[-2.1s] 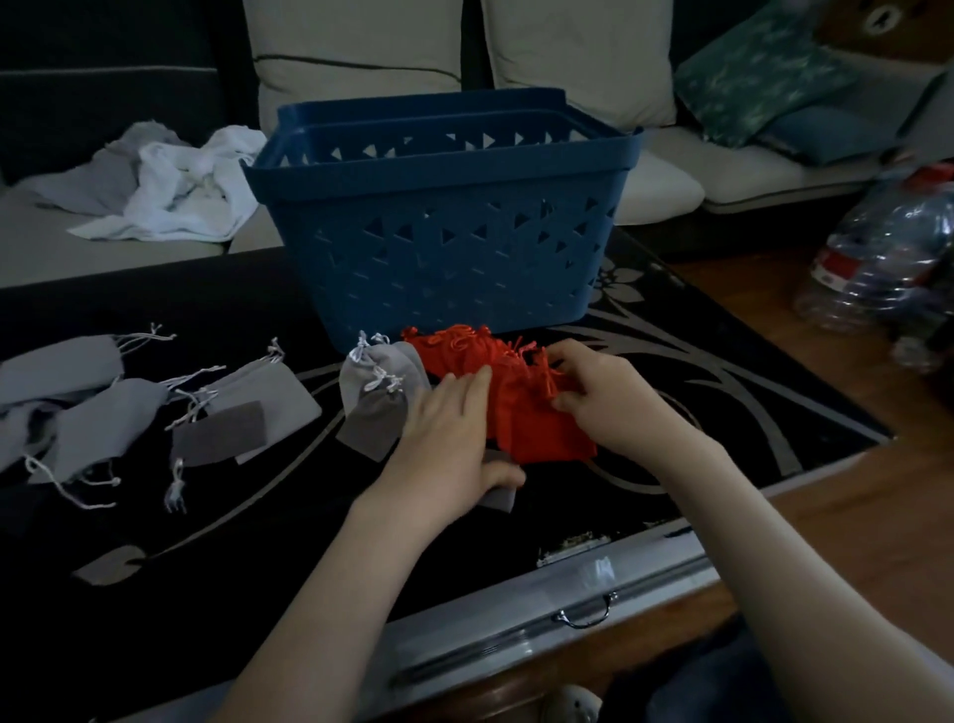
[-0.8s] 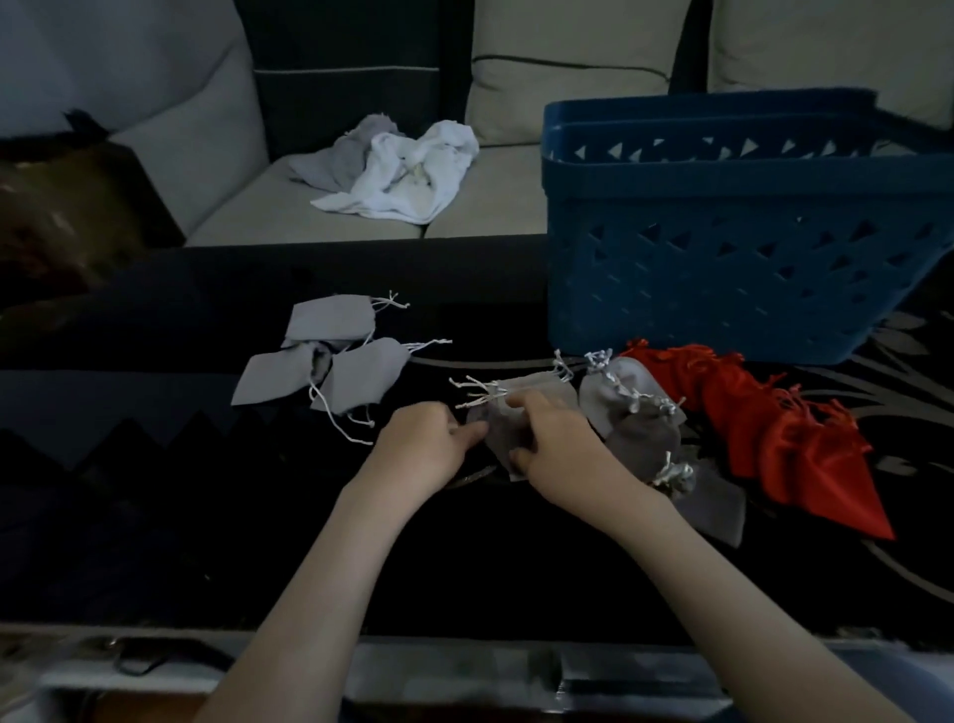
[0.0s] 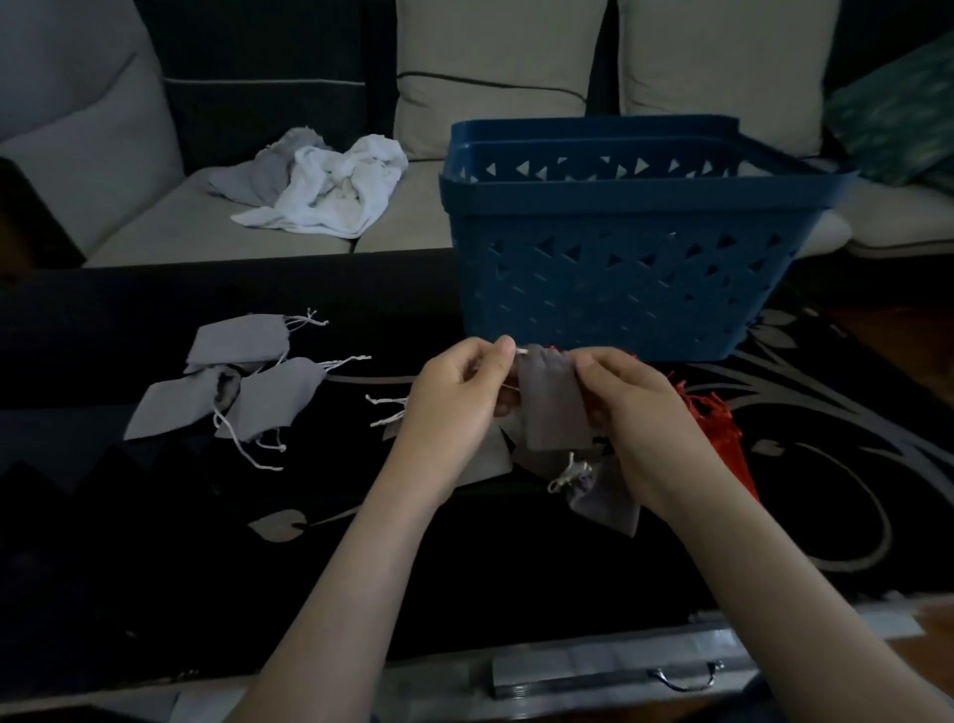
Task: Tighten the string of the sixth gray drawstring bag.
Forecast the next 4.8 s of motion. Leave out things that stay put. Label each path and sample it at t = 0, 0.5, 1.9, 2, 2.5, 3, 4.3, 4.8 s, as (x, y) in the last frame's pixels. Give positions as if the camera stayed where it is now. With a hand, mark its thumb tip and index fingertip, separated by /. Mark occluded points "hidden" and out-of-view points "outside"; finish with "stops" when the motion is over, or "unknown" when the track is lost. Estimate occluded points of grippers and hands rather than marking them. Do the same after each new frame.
small dark gray drawstring bag: (553, 400) (589, 380) (555, 417) (567, 421) (566, 426) (555, 416) (552, 421) (570, 435)
left hand: (513, 333)/(519, 378) (521, 348)/(535, 378) (528, 358)/(547, 394) (530, 373)/(542, 403) (544, 363)/(566, 404) (537, 369)/(559, 374) (545, 376)/(537, 373) (548, 370)/(545, 371)
right hand: (571, 353)/(547, 359) (637, 337)/(638, 316) (537, 355)/(543, 292) (546, 353)/(549, 299) (553, 346)/(531, 315) (544, 361)/(531, 327) (548, 374)/(569, 359) (549, 366)/(539, 368)

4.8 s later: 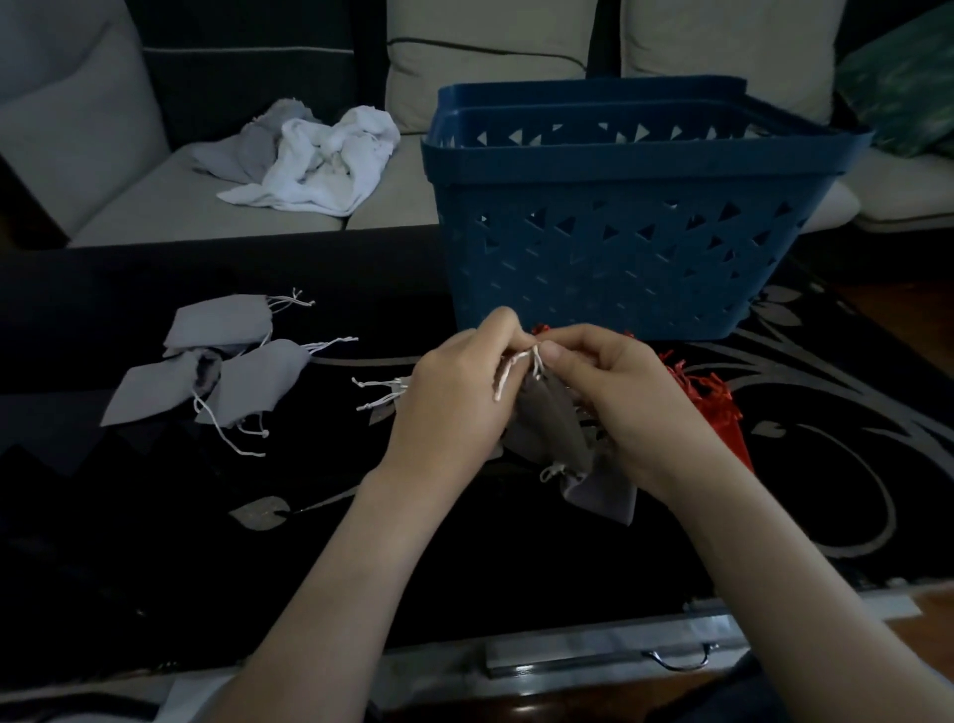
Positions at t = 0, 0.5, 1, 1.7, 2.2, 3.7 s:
small dark gray drawstring bag: (555, 420) (562, 411) (581, 407) (486, 436) (503, 424) (534, 408)
left hand: (533, 351)/(530, 352) (541, 338)/(543, 337) (545, 347)/(549, 351) (499, 326)/(513, 341) (515, 359)/(517, 364) (537, 342)/(524, 294)
right hand: (535, 346)/(524, 348) (552, 329)/(558, 331) (593, 310)/(605, 313) (501, 384)/(499, 382) (522, 348)/(525, 357) (533, 350)/(528, 354)

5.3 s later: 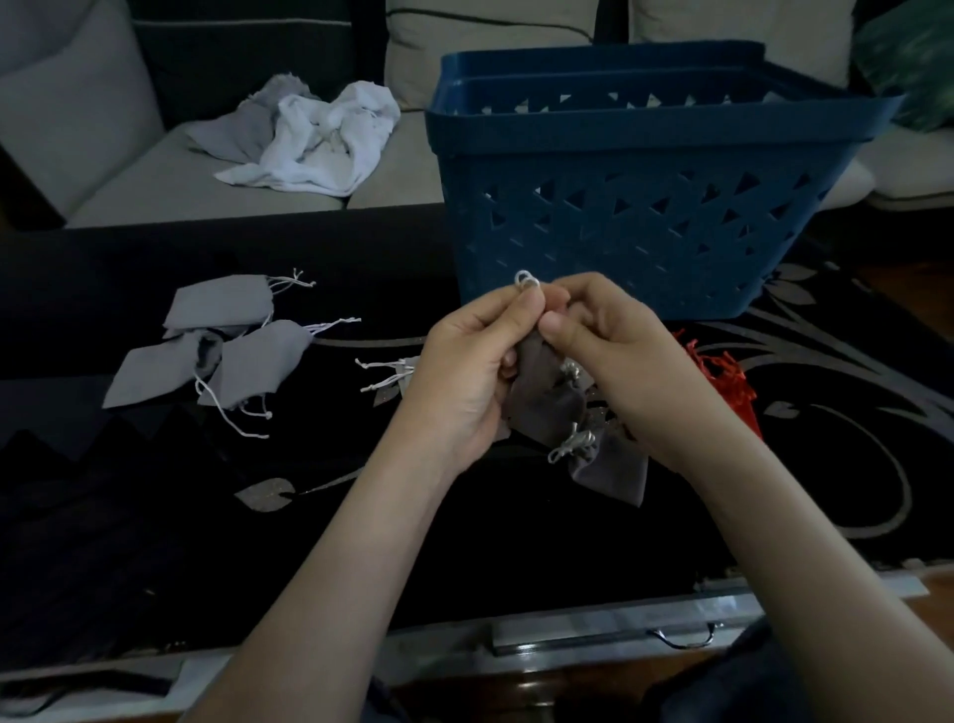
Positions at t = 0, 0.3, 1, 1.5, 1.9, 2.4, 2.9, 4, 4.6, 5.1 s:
small dark gray drawstring bag: (534, 379) (517, 366) (561, 391) (558, 387) (552, 392) (561, 399) (565, 389) (567, 393) (553, 403) (547, 412)
right hand: (535, 313)/(528, 303) (547, 341)/(541, 360) (567, 325)/(562, 333) (554, 334)/(569, 307) (565, 315)/(553, 312) (573, 328)/(571, 331) (560, 324)/(554, 316) (572, 322)/(567, 352) (548, 342)/(556, 358) (545, 365)/(550, 371)

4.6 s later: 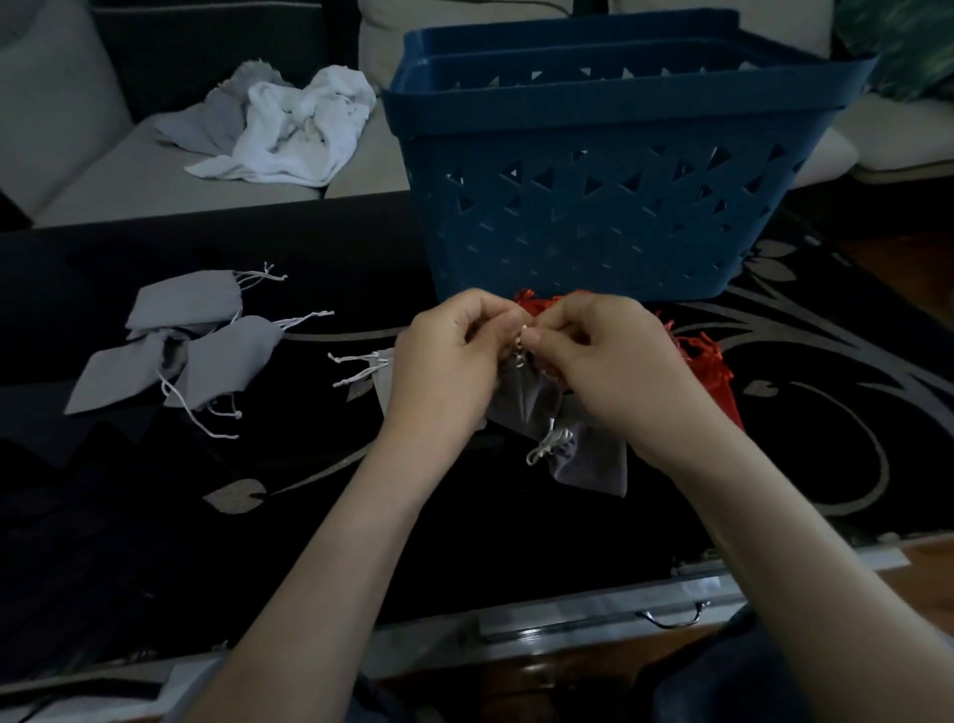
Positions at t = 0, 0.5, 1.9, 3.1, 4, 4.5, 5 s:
small dark gray drawstring bag: (523, 392) (519, 402) (546, 388) (550, 379) (544, 371) (542, 375) (534, 376)
left hand: (520, 312)/(535, 320) (510, 347)/(515, 353) (513, 332)/(510, 331) (518, 311)/(510, 315) (520, 303)/(513, 302) (507, 303)/(501, 310) (511, 300)/(506, 304)
right hand: (516, 330)/(525, 346) (516, 353)/(521, 359) (548, 313)/(525, 320) (538, 317)/(510, 322) (534, 303)/(519, 302) (527, 306)/(511, 308) (530, 305)/(523, 297)

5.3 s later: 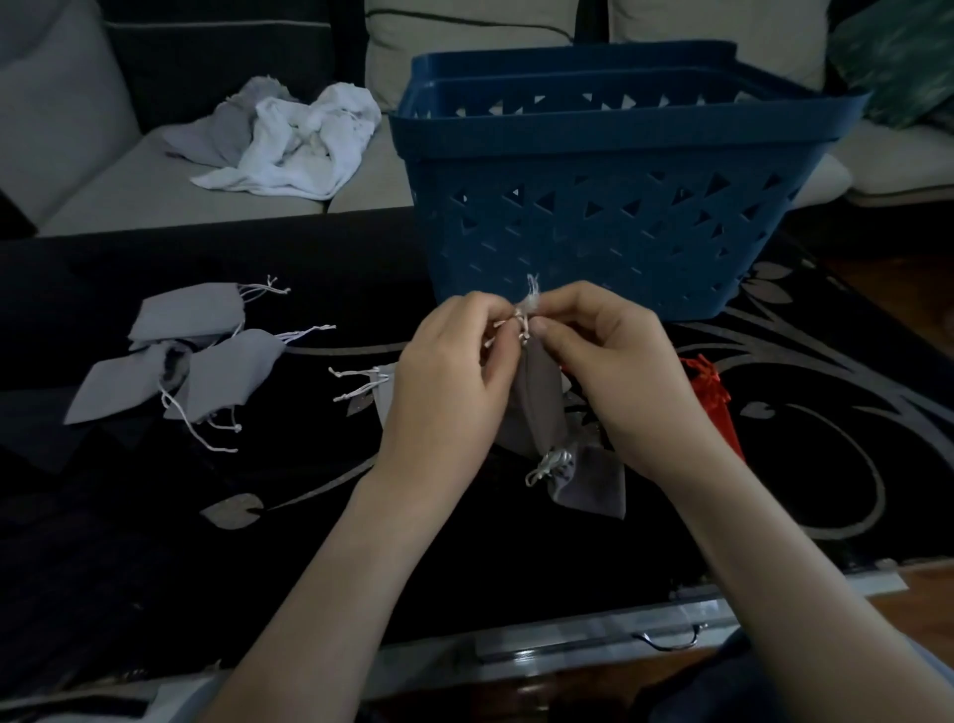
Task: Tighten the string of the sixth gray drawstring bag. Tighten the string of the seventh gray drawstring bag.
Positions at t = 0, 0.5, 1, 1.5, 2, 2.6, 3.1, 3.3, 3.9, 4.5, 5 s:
small dark gray drawstring bag: (540, 392) (522, 396) (520, 390) (525, 380) (515, 372) (534, 401) (583, 413) stops
light gray drawstring bag: (385, 397) (385, 397) (385, 397) (385, 397) (385, 397) (385, 397) (385, 397) (385, 397) (385, 397) (385, 397) (346, 416)
gray bag with long white strings: (227, 373) (227, 373) (227, 373) (227, 373) (227, 373) (227, 373) (227, 373) (227, 373) (205, 374) (225, 345) (216, 397)
left hand: (516, 317)/(509, 318) (505, 317)/(493, 312) (495, 307)/(488, 314) (489, 308)/(479, 316) (477, 311)/(490, 316) (528, 311)/(508, 329) (543, 398)/(529, 379) (533, 386)/(521, 381) (275, 406)/(258, 377) (203, 350)/(206, 372) (314, 398)/(340, 366)
right hand: (525, 323)/(514, 316) (528, 321)/(518, 326) (523, 319)/(509, 327) (537, 320)/(526, 327) (559, 316)/(546, 319) (529, 358)/(529, 302) (608, 389)/(586, 335) (585, 376)/(569, 302) (343, 415)/(335, 362) (305, 435)/(303, 383) (407, 403)/(417, 363)

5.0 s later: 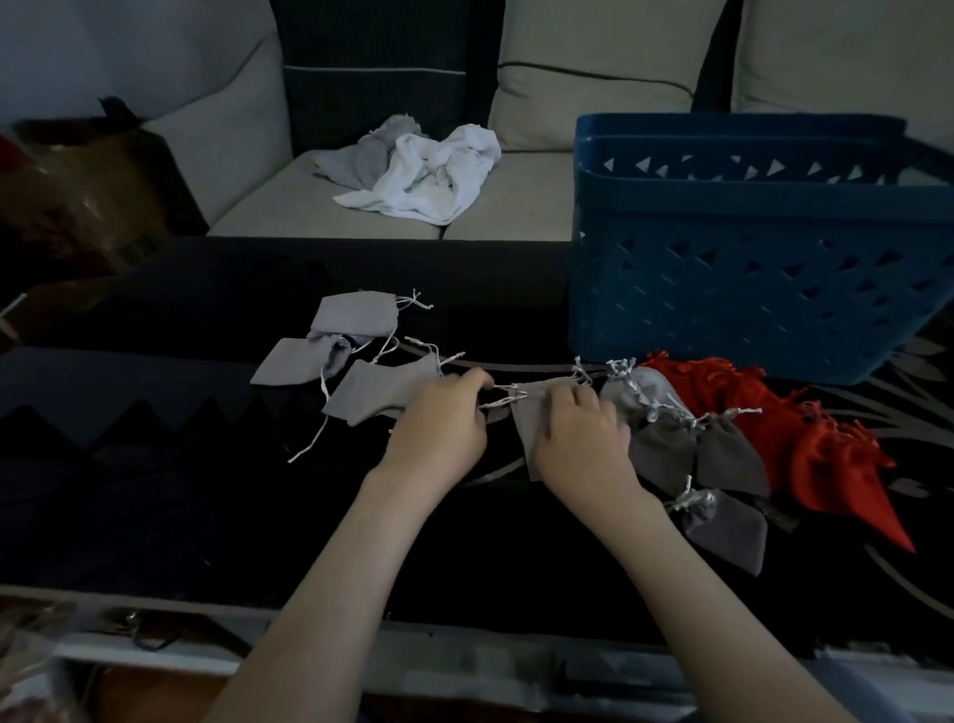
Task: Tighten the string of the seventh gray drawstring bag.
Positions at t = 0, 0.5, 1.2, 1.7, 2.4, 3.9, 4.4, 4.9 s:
light gray drawstring bag: (540, 422) (568, 469) (645, 425) (664, 418) (654, 389) (652, 419) (638, 433) (660, 427)
left hand: (470, 402)/(490, 378) (532, 421)/(528, 415) (598, 355)/(577, 390) (595, 335)/(581, 389) (536, 299)/(548, 323) (617, 333)/(638, 380) (613, 380)/(630, 392) (622, 372)/(651, 398)
right hand: (548, 420)/(556, 386) (588, 431)/(580, 389) (657, 372)/(658, 378) (691, 380)/(677, 380) (712, 376)/(709, 397) (665, 345)/(660, 343) (669, 370)/(649, 348) (685, 359)/(674, 356)

